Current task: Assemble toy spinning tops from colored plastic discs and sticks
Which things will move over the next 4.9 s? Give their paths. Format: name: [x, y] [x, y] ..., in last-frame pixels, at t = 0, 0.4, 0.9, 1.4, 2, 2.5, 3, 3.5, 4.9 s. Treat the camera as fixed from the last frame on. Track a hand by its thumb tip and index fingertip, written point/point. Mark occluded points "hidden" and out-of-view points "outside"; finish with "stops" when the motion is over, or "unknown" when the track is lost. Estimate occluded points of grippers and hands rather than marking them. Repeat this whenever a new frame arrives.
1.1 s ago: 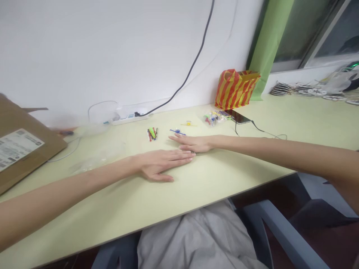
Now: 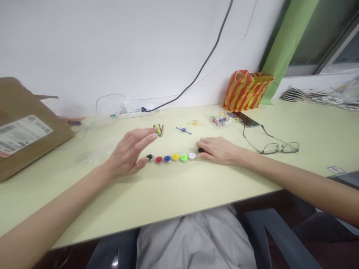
blue plastic stick: [183, 130] [183, 130] [183, 130] [183, 130] [183, 130] [183, 130] [182, 126] [174, 143] [171, 140]
left hand: [149, 157]/[157, 134] [154, 152]/[162, 135] [163, 165]/[165, 150] [156, 153]/[161, 147] [153, 150]/[157, 153] [155, 138]/[159, 132] [165, 136]/[173, 127] [172, 143]/[172, 142] [171, 144]/[169, 137]
right hand: [197, 154]/[202, 152] [197, 160]/[202, 157] [198, 160]/[205, 154] [211, 146]/[211, 144] [208, 134]/[205, 133] [186, 129]/[187, 124] [182, 128]/[178, 127] [175, 139]/[172, 137] [178, 141]/[171, 141]

